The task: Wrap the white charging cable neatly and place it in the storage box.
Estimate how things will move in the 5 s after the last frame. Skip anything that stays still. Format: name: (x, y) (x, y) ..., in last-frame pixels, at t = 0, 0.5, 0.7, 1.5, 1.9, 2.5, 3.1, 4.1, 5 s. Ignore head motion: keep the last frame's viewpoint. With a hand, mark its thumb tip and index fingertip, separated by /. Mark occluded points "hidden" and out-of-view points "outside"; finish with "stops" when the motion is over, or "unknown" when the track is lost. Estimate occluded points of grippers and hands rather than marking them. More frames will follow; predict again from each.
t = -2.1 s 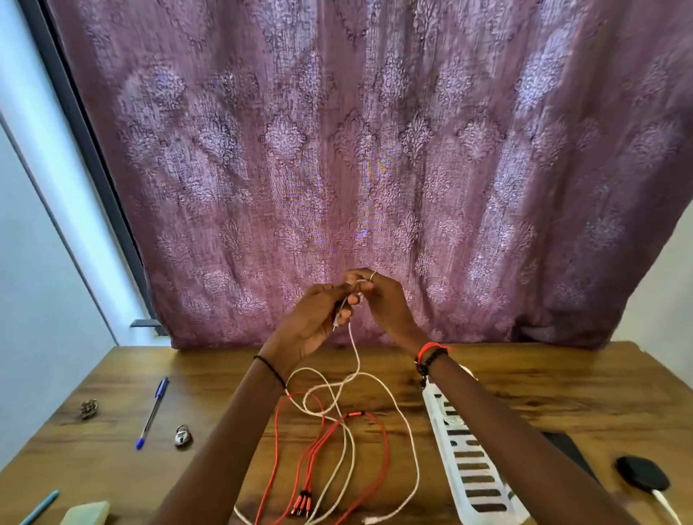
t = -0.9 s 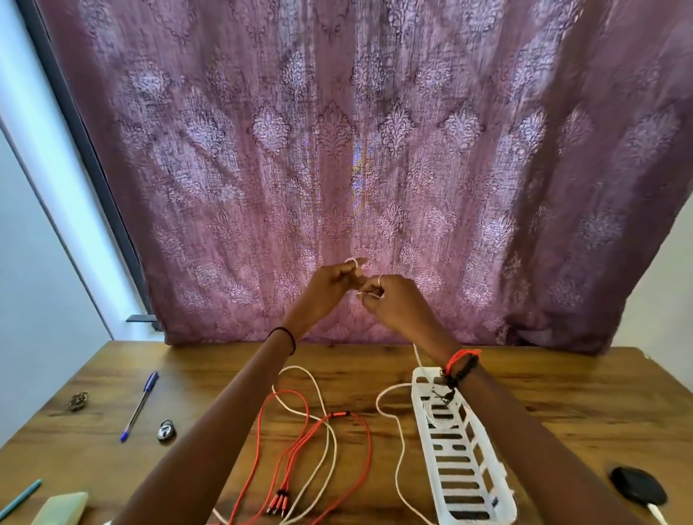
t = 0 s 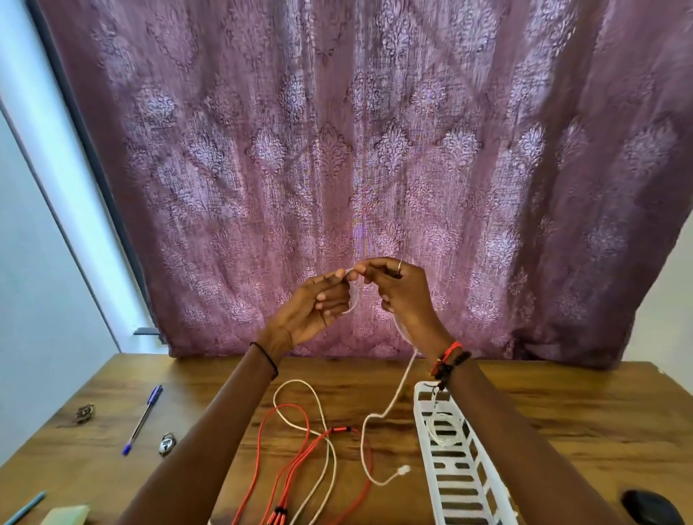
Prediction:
white charging cable: (384, 314) (345, 296) (345, 301) (365, 288) (354, 279) (355, 279) (359, 280) (339, 264) (338, 247)
left hand: (350, 270)/(361, 278) (313, 247)/(326, 236) (328, 246)/(339, 236) (351, 283)/(354, 303) (347, 276)/(358, 291) (332, 260)/(358, 254) (324, 272)/(345, 272) (323, 245)/(344, 240) (326, 216)/(339, 208)
right hand: (361, 267)/(358, 265) (341, 295)/(334, 296) (342, 309)/(336, 308) (359, 287)/(354, 283) (362, 275)/(355, 274) (367, 274)/(363, 255) (410, 264)/(399, 264) (369, 272)/(367, 252) (350, 272)/(348, 268)

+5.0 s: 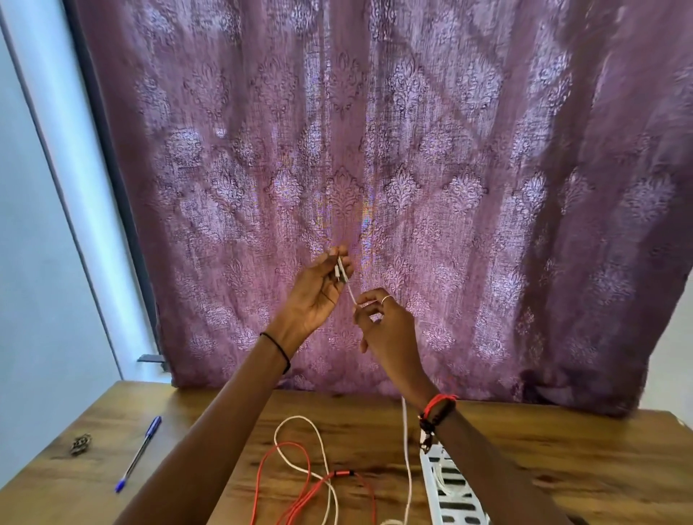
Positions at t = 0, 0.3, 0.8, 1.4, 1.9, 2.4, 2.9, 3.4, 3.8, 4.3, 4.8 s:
white charging cable: (348, 284) (345, 280) (374, 303) (383, 304) (375, 306) (375, 302) (374, 319) (381, 333) (373, 328) (363, 333) (351, 340)
left hand: (338, 254)/(350, 246) (346, 265)/(354, 253) (371, 301)/(379, 314) (371, 298)/(394, 291) (365, 289)/(378, 279) (379, 296)/(387, 290) (374, 322)/(380, 326) (379, 328)/(395, 329) (372, 324)/(392, 326) (357, 331)/(375, 329) (346, 327)/(367, 329)
right hand: (359, 309)/(357, 305) (353, 320)/(352, 314) (390, 294)/(383, 288) (398, 288)/(393, 284) (387, 319)/(377, 320) (376, 352)/(371, 359) (404, 342)/(393, 352) (407, 309)/(401, 306) (393, 311)/(388, 307) (370, 334)/(364, 313) (364, 334)/(350, 320)

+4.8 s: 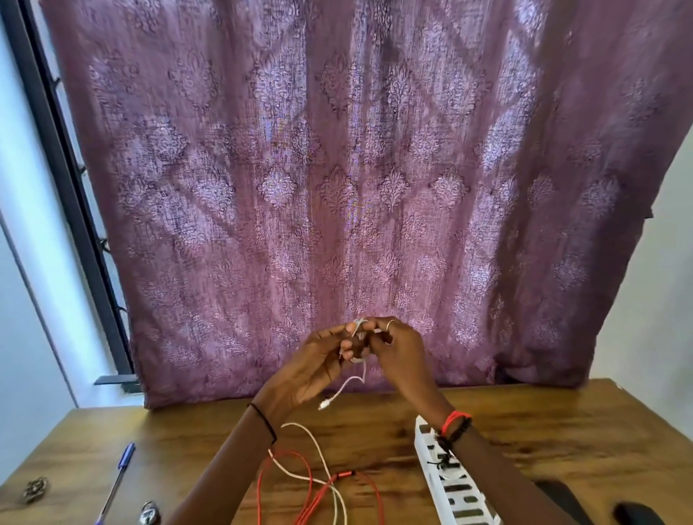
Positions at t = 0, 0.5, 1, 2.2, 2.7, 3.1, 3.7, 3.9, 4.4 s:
white charging cable: (360, 342) (364, 338) (377, 331) (388, 350) (377, 342) (388, 347) (395, 359) (393, 361) (379, 377)
left hand: (356, 329)/(375, 330) (355, 324)/(373, 329) (368, 318)/(383, 324) (371, 334)/(385, 334) (362, 334)/(378, 332) (378, 346)/(389, 339) (384, 359)/(397, 358) (379, 358)/(397, 356) (372, 376)/(382, 377)
right hand: (371, 334)/(356, 322) (367, 332)/(370, 316) (392, 334)/(372, 304) (416, 356)/(405, 349) (408, 345)/(405, 347) (399, 354)/(391, 367) (403, 361)/(396, 375) (397, 355)/(392, 353) (392, 382)/(392, 366)

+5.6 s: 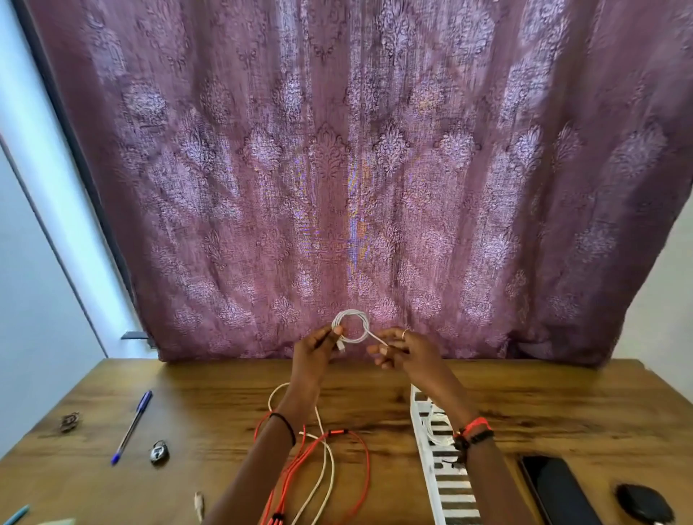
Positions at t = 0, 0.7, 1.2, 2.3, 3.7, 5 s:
white charging cable: (352, 327) (370, 332) (364, 342) (401, 335) (369, 332) (366, 336)
left hand: (339, 331)/(344, 326) (368, 344)/(376, 341) (369, 356)/(374, 354) (329, 355)/(335, 350) (379, 351)/(384, 346) (362, 327)/(364, 315)
right hand: (385, 351)/(375, 339) (382, 343)/(388, 340) (377, 353)/(380, 340) (404, 315)/(412, 282) (367, 330)/(393, 318) (376, 344)/(363, 330)

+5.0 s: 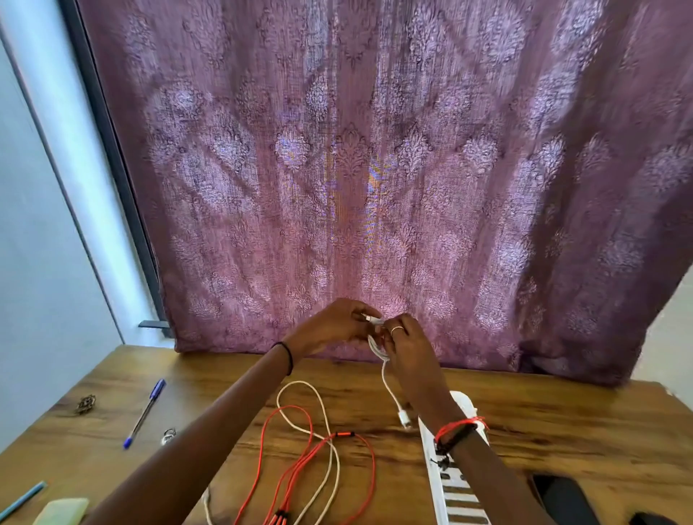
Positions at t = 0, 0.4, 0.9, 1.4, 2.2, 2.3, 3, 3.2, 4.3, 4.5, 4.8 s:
white charging cable: (379, 340) (382, 343) (378, 329) (384, 333) (371, 336) (369, 335) (364, 329) (370, 330) (385, 335) (387, 337) (373, 336)
left hand: (376, 331)/(378, 319) (370, 327)/(382, 322) (367, 324)/(368, 309) (376, 331)/(377, 322) (359, 337)/(362, 325) (355, 336)/(360, 319) (353, 332)/(356, 320) (363, 338)/(363, 323) (371, 341)/(378, 337) (375, 341)/(380, 337) (363, 343)/(369, 343)
right hand: (389, 348)/(376, 333) (386, 334)/(387, 331) (408, 319)/(405, 312) (394, 326)/(397, 316) (366, 341)/(375, 309) (375, 338)/(381, 310) (392, 336)/(393, 336) (393, 328)/(394, 323) (377, 345)/(381, 305) (377, 341)/(379, 319) (384, 351)/(391, 320)

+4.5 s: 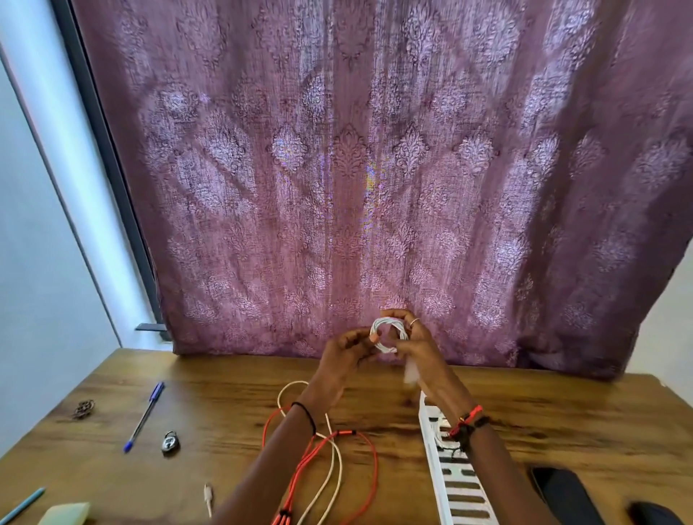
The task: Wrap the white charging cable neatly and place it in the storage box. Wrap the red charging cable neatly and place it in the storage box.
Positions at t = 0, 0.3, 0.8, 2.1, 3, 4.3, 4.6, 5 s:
white charging cable: (388, 334) (374, 334) (386, 345) (462, 435) (457, 459) stops
red multi-head charging cable: (310, 461) (310, 461) (310, 461) (310, 461) (310, 461) (303, 462) (295, 448) (289, 417)
left hand: (376, 339)/(380, 335) (363, 341)/(369, 341) (390, 360)/(388, 359) (446, 430)/(439, 425) (440, 435)/(433, 432) (299, 441)/(302, 438) (309, 413)/(314, 423) (301, 379)/(312, 388)
right hand: (377, 338)/(379, 317) (385, 348)/(391, 318) (402, 350)/(399, 342) (485, 435)/(483, 436) (475, 440)/(464, 447) (343, 433)/(337, 431) (339, 405)/(336, 402) (343, 362)/(341, 353)

